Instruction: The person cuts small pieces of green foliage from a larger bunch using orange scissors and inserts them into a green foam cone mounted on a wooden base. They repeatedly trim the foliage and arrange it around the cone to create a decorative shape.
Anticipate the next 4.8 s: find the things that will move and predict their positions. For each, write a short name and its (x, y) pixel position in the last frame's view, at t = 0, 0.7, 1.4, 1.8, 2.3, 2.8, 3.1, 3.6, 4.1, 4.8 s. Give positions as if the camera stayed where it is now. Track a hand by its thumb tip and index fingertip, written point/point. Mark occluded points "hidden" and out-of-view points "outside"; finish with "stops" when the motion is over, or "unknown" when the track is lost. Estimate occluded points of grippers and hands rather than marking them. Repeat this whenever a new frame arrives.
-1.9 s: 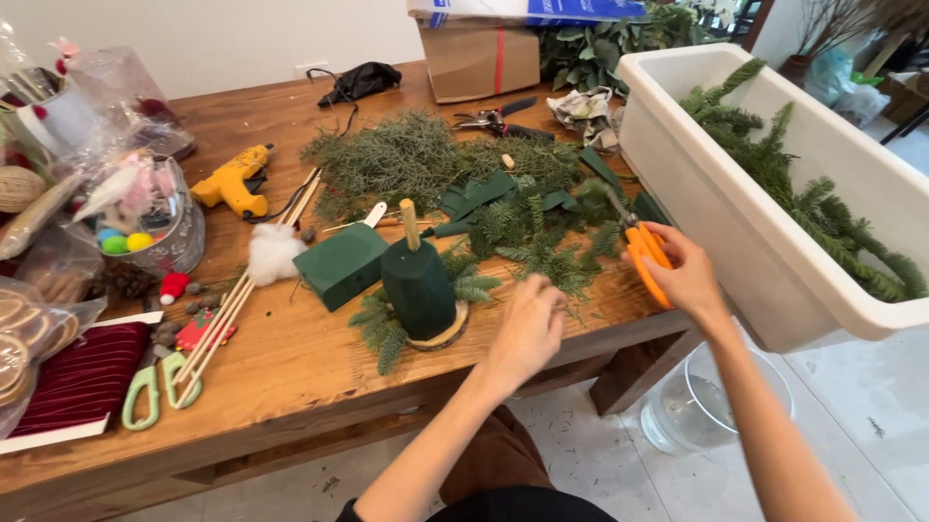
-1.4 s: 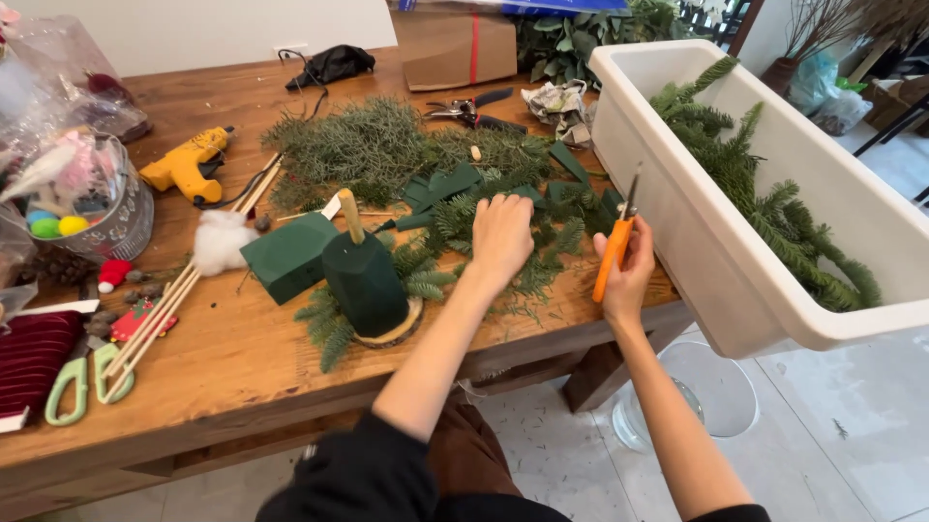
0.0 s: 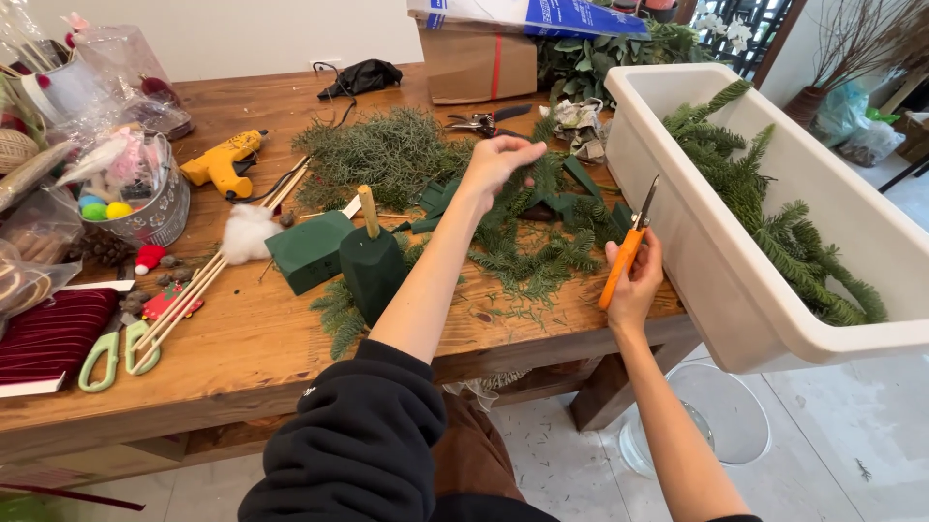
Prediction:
orange scissors: (627, 249) (602, 239) (614, 288) (637, 243) stops
thin fir sprig: (543, 160) (523, 227) hidden hidden hidden hidden hidden hidden hidden hidden
bushy fir cutting: hidden hidden (739, 205) (766, 114) (572, 164) (598, 180) stops
long fir sprig: hidden hidden hidden hidden hidden (687, 124) (663, 72) (620, 88) (517, 177) (551, 156)
left hand: (543, 147)/(530, 147) (514, 238)/(518, 217) (711, 234)/(765, 214) (790, 102)/(770, 82) (575, 168)/(604, 142) (680, 144)/(677, 152) (671, 73)/(664, 56) (634, 104)/(614, 70) (522, 181)/(512, 175) (548, 125)/(537, 137)
right hand: (612, 242)/(642, 226) (582, 242)/(601, 214) (617, 241)/(626, 225) (631, 226)/(625, 226) (631, 226)/(624, 225) (639, 225)/(630, 228) (632, 226)/(624, 224) (631, 222)/(625, 220) (628, 220)/(622, 224) (632, 220)/(628, 231)

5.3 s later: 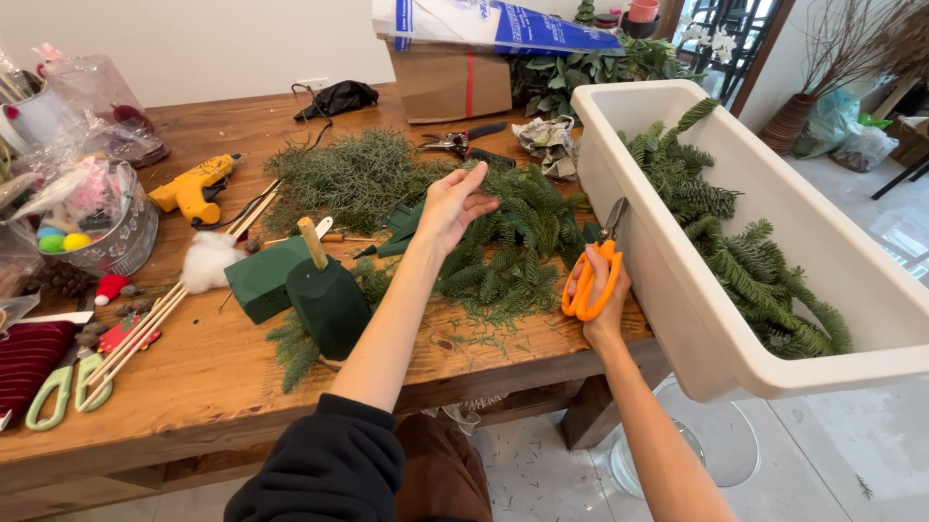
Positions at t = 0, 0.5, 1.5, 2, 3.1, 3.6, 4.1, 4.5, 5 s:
orange scissors: (598, 268) (476, 322) (308, 454) (327, 434) (378, 405) (401, 386) (410, 376) (408, 379) (396, 383)
long fir sprig: (508, 200) (456, 262) (432, 326) (438, 327) (459, 332) (458, 325) (467, 315) stops
left hand: (486, 164)/(483, 178) (424, 272)/(425, 287) (415, 343)/(416, 343) (432, 334)/(427, 325) (448, 329)/(460, 322) (449, 322)/(459, 315) (452, 316)/(460, 307) (462, 313)/(469, 305) (467, 311)/(475, 304)
right hand: (587, 246)/(587, 255) (534, 268)/(539, 273) (483, 360)/(491, 368) (482, 362)/(502, 370) (505, 384)/(527, 331) (511, 373)/(532, 333) (529, 346)/(544, 345) (526, 348)/(543, 348) (524, 345)/(550, 350)

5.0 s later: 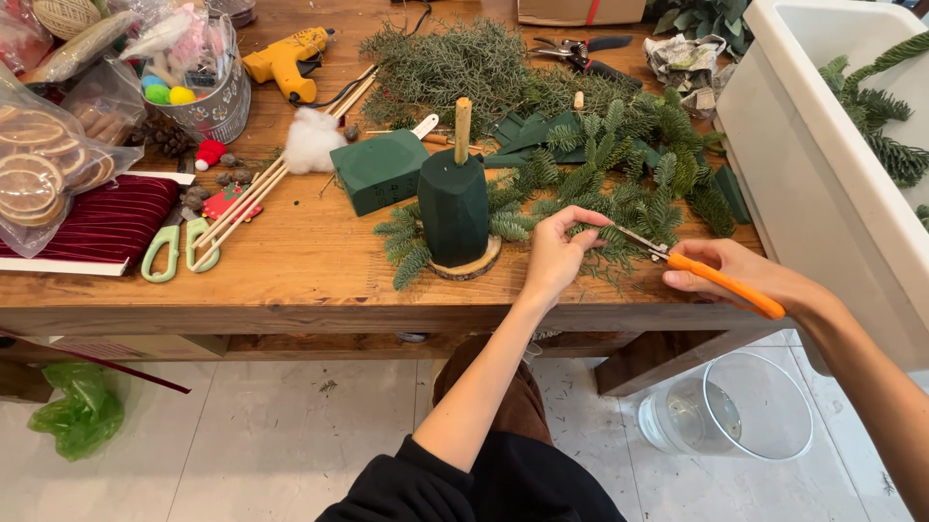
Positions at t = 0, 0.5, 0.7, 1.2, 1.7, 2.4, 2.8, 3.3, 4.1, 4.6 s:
orange scissors: (697, 270) (689, 262) (681, 253) (691, 254) (658, 262) stops
long fir sprig: (601, 233) (595, 219) (580, 223) (377, 220) (401, 220) (406, 224) (412, 223) (419, 219) (396, 228) (396, 228)
left hand: (593, 231)/(607, 225) (589, 217)/(605, 213) (598, 222)/(599, 211) (380, 224)/(379, 219) (400, 227)/(399, 235) (403, 226)/(398, 222) (410, 234)/(410, 220) (421, 230)/(420, 217) (348, 209)/(356, 210) (357, 223)/(361, 209)
right hand: (661, 276)/(685, 286) (653, 275)/(674, 282) (649, 276)/(675, 248) (662, 283)/(680, 222) (600, 229)/(599, 217) (460, 260)/(474, 209) (461, 256)/(473, 208) (462, 256)/(475, 209) (503, 245)/(516, 208) (467, 298)/(479, 273)

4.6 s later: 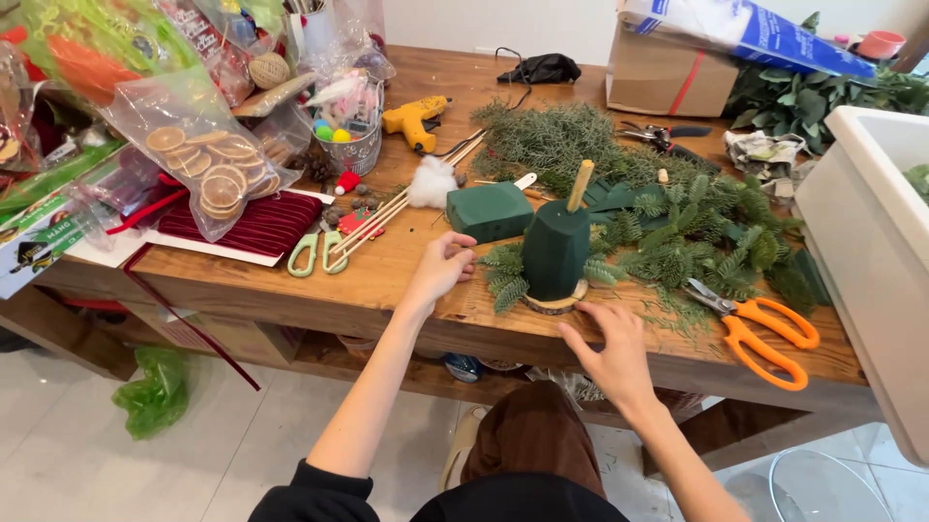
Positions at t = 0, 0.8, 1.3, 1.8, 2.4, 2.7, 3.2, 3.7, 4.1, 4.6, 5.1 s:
large fir branch: hidden hidden hidden hidden hidden hidden hidden outside outside outside (765, 149)
left hand: (471, 253)/(474, 242) (760, 124)/(770, 130) (459, 410)/(469, 400) (482, 404)/(497, 396) (455, 333)/(455, 331) (467, 342)/(461, 341) (537, 433)/(542, 422) outside outside outside (787, 158)/(781, 136)
right hand: (563, 331)/(575, 310) (748, 337)/(752, 317) (747, 340)/(753, 316) (746, 350)/(753, 330) (736, 343)/(742, 321) (657, 333)/(657, 314) (745, 311)/(749, 292) (767, 343)/(764, 348) (768, 339)/(763, 341) (789, 323)/(777, 319) (781, 322)/(769, 316)

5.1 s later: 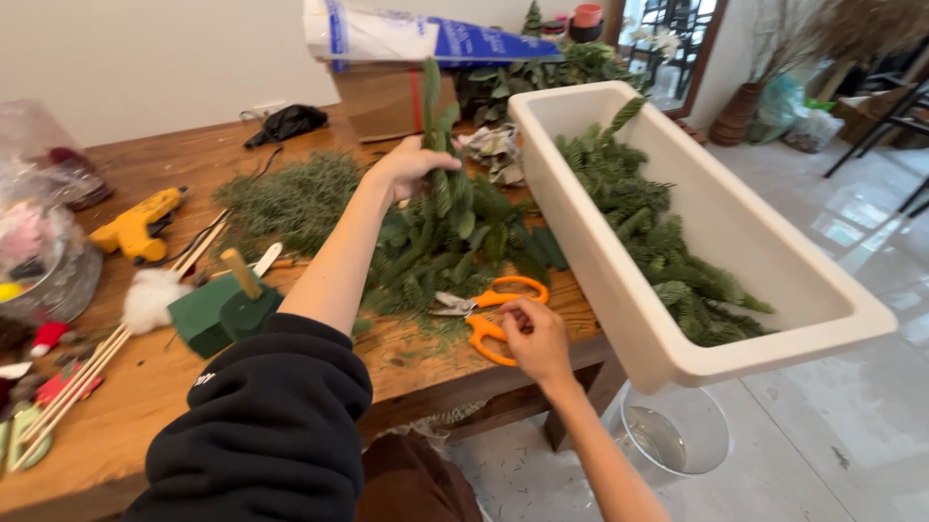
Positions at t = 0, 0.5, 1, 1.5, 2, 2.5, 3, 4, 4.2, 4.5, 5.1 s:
orange scissors: (492, 309) (492, 309) (492, 309) (488, 311) (480, 278) (483, 286) (488, 282) (491, 294) (486, 269) (491, 286) (487, 271)
large fir branch: (441, 162) (392, 201) (407, 194) (417, 222) stops
small fir tip: hidden hidden hidden hidden (697, 288) (664, 208) (538, 177) hidden hidden hidden hidden
left hand: (465, 164)/(461, 143) (402, 196)/(364, 167) (407, 186)/(404, 174) (389, 183)/(375, 172) (691, 305)/(703, 275) (667, 196)/(669, 178) (526, 185)/(542, 157) (645, 188)/(661, 185) (634, 235)/(629, 230) (663, 159)/(641, 158) (648, 262)/(652, 255)
right hand: (509, 314)/(499, 312) (505, 316)/(497, 313) (488, 333)/(481, 297) (497, 334)/(483, 280) (469, 314)/(481, 261) (471, 299)/(489, 275) (478, 293)/(491, 254) (484, 292)/(502, 257) (491, 295)/(506, 272) (481, 292)/(497, 255) (483, 293)/(500, 275)

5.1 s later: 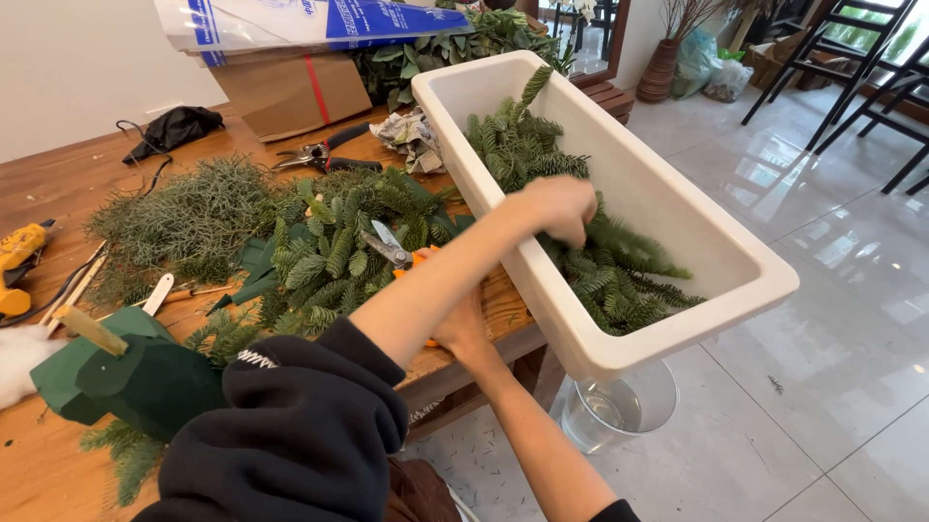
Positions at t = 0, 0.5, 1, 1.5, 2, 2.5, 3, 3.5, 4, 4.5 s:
orange scissors: (414, 273) (416, 287) (427, 265) (408, 373) (388, 377) (385, 347) (404, 334) (403, 337) (419, 331) (402, 337)
forked fir branch: (613, 239) (484, 97) (278, 255) (296, 329) (310, 347) (361, 302) (336, 308) (356, 307) (337, 300) (343, 296)
left hand: (574, 241)/(578, 234) (498, 69)/(492, 87) (311, 274)/(316, 248) (297, 354)/(296, 337) (307, 328)/(299, 306) (360, 266)/(351, 246) (316, 271)/(311, 264) (341, 272)/(334, 268) (317, 265)/(310, 259) (330, 262)/(319, 254)
right hand: (409, 299)/(426, 276) (407, 304)/(420, 255) (424, 277)/(432, 233) (383, 394)/(390, 360) (358, 409)/(377, 363) (360, 372)/(381, 332) (370, 366)/(401, 315) (367, 364)/(400, 326) (382, 321)/(405, 344) (366, 315)/(398, 352)

